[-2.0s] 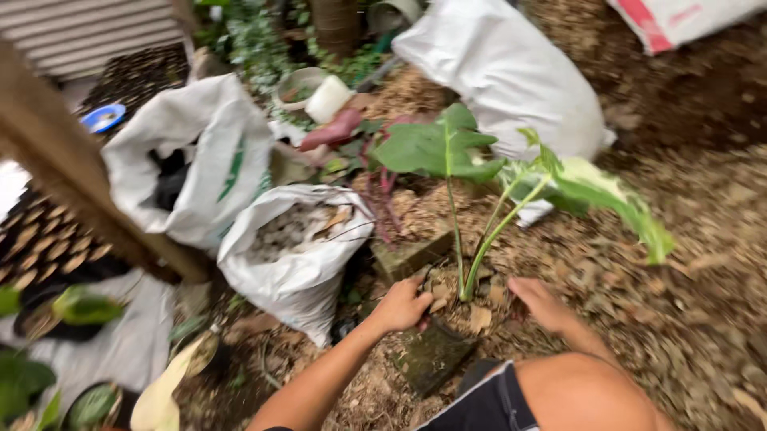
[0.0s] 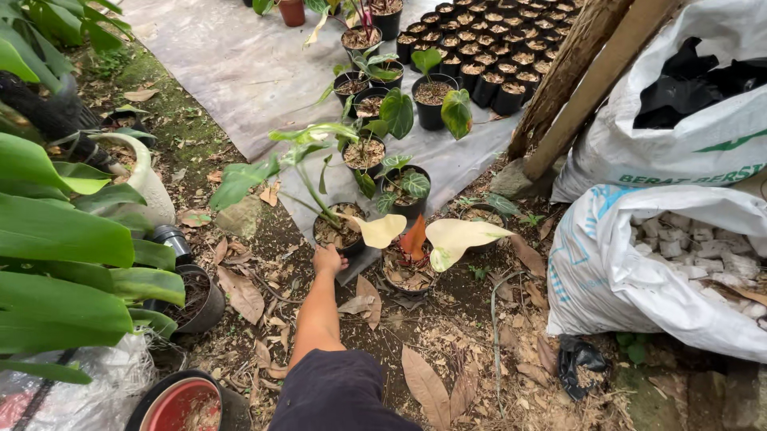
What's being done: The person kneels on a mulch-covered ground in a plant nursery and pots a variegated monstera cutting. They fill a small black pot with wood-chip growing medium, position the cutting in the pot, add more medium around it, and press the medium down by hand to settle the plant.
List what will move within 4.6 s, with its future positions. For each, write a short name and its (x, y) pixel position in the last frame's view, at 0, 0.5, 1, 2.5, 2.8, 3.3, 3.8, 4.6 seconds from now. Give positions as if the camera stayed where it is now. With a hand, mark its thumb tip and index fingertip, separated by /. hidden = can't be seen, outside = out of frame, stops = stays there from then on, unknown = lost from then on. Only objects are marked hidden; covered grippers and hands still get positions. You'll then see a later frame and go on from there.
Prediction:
left hand: (331, 238)/(323, 238) (330, 245)/(332, 251) (418, 283)/(410, 274) outside outside outside outside outside

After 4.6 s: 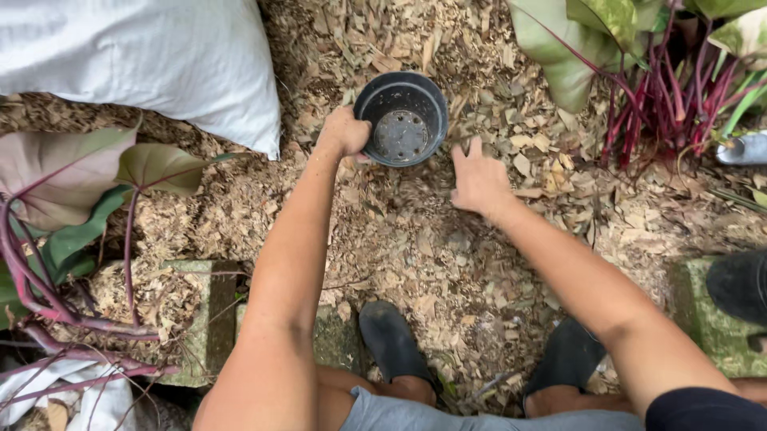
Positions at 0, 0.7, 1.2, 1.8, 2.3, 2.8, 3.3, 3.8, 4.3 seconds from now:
small black plastic pot: (400, 120) (367, 145) (362, 102) (369, 140) (445, 178) (440, 203) (439, 198) (439, 198) (445, 201)
left hand: (364, 125)/(366, 127) (331, 139)/(332, 138) (322, 102)/(325, 107) (332, 133)/(334, 139) (414, 173)/(406, 172) (409, 208)/(397, 195) (409, 203)/(391, 180) (410, 203)/(393, 181) (424, 204)/(378, 164)
right hand: (460, 199)/(458, 162) (404, 166)/(402, 122) (327, 225)/(316, 203) (394, 189)/(383, 162) (449, 119)/(440, 73) (472, 92)/(503, 93) (474, 124)/(487, 101) (473, 160)/(469, 156) (485, 140)/(498, 116)

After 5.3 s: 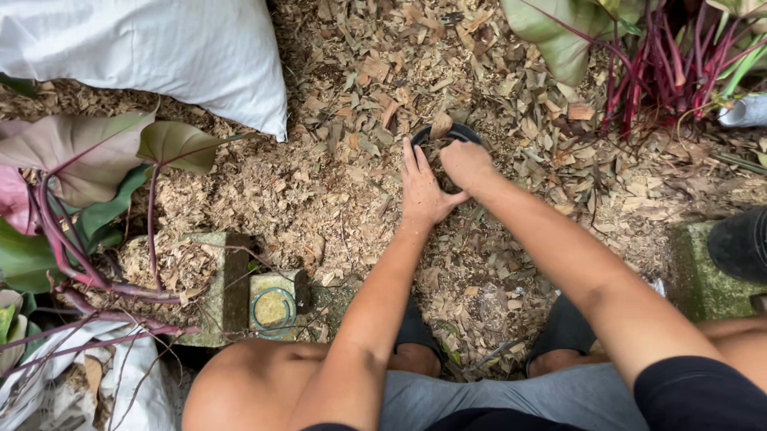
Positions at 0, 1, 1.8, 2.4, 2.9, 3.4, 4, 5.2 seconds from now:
left hand: (475, 192)/(412, 142) (439, 211)/(422, 179) (441, 176)/(425, 171) (424, 176)/(426, 169) (443, 173)/(434, 169) (491, 178)/(455, 118) (489, 173)/(458, 117) (482, 169)/(456, 117)
right hand: (451, 161)/(451, 159) (454, 168)/(441, 165) (492, 94)/(487, 84) (458, 159)/(455, 155) (574, 76)/(571, 78) (742, 21)/(750, 22) (625, 107)/(643, 100) (742, 17)/(751, 15)

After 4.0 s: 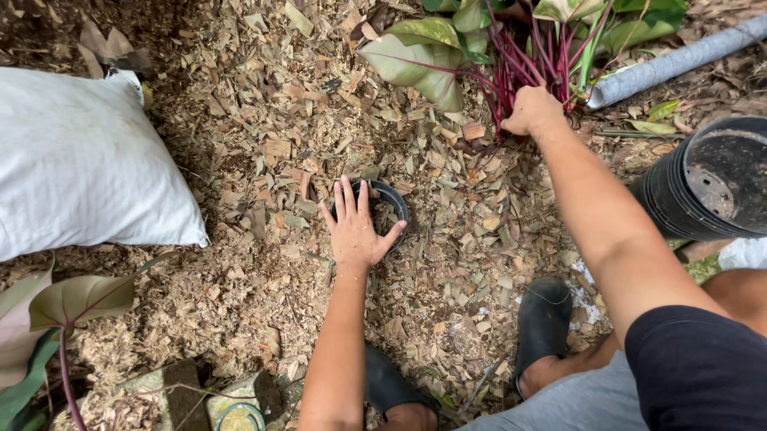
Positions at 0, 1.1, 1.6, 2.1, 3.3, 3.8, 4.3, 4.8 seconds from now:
variegated cutting with red stems: hidden (564, 19) outside outside (371, 137) (379, 136) (413, 120) (392, 138)
left hand: (405, 223)/(359, 180) (398, 220)/(358, 180) (392, 225)/(356, 183) (378, 209)/(336, 175) (370, 189)/(336, 136) (336, 196)/(355, 168) (358, 205)/(359, 208) (352, 232)/(343, 222)
right hand: (506, 122)/(519, 111) (563, 30)/(570, 26) unknown

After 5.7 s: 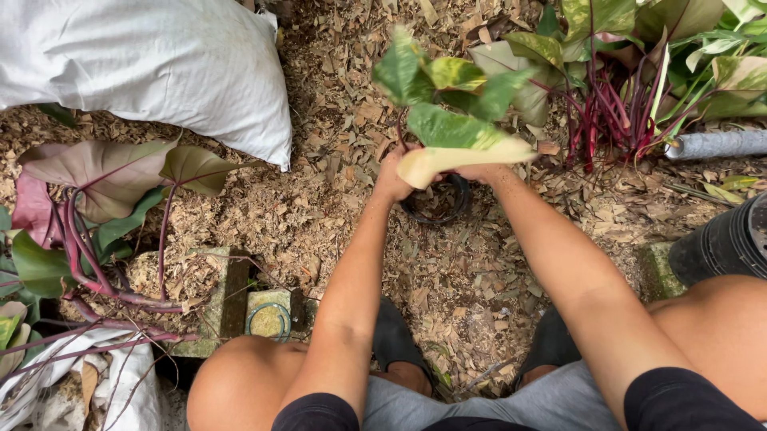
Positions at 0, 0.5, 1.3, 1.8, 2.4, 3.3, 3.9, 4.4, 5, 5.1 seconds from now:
variegated cutting with red stems: (446, 120) (437, 141) (449, 141) (394, 139) (400, 140) (398, 146) (406, 146) (409, 147) (413, 153) (414, 155)
left hand: (443, 173)/(428, 144) (451, 192)/(438, 148) (458, 194)/(437, 157) (440, 171)/(431, 173) (441, 172)/(430, 174) (441, 176)/(431, 180) (444, 178)/(428, 170) (443, 180)/(429, 170) (440, 194)/(426, 175) (440, 197)/(427, 175)
right hand: (420, 169)/(413, 157) (417, 162)/(408, 158) (424, 155)/(417, 149) (459, 189)/(453, 187) (426, 223)/(446, 209) (433, 245)/(444, 224) (480, 173)/(498, 144) (435, 71)/(425, 77) (442, 141)/(443, 133) (452, 138)/(448, 132)

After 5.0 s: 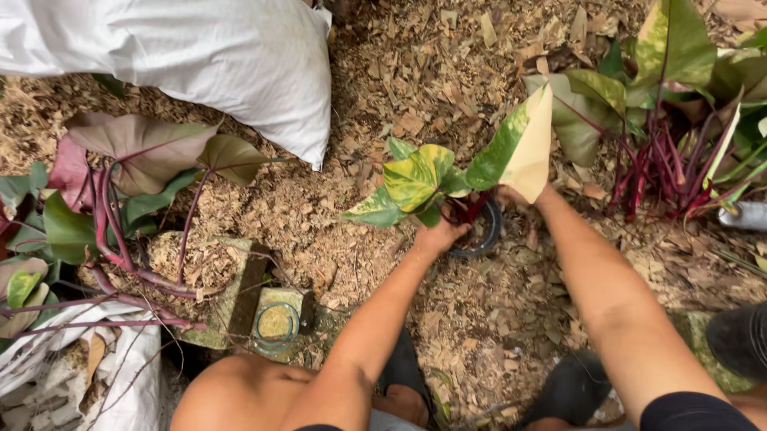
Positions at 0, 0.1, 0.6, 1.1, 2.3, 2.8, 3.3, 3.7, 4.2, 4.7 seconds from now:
variegated cutting with red stems: (449, 177) (451, 179) (453, 185) (449, 188) (428, 162) (427, 158) (429, 165) (430, 168) (427, 174) (433, 158)
left hand: (471, 225)/(460, 202) (470, 227)/(460, 203) (473, 231)/(460, 205) (474, 229)/(458, 198) (457, 211)/(434, 176) (453, 212)/(430, 172) (459, 213)/(435, 190) (463, 205)/(440, 176) (462, 203)/(443, 170) (469, 183)/(451, 157)
right hand: (483, 171)/(484, 162) (494, 170)/(490, 162) (480, 189)/(477, 177) (480, 193)/(472, 183) (515, 169)/(507, 173) (484, 213)/(491, 194) (490, 196)/(501, 182) (471, 213)/(495, 191) (475, 246)/(483, 199) (499, 208)/(488, 209)

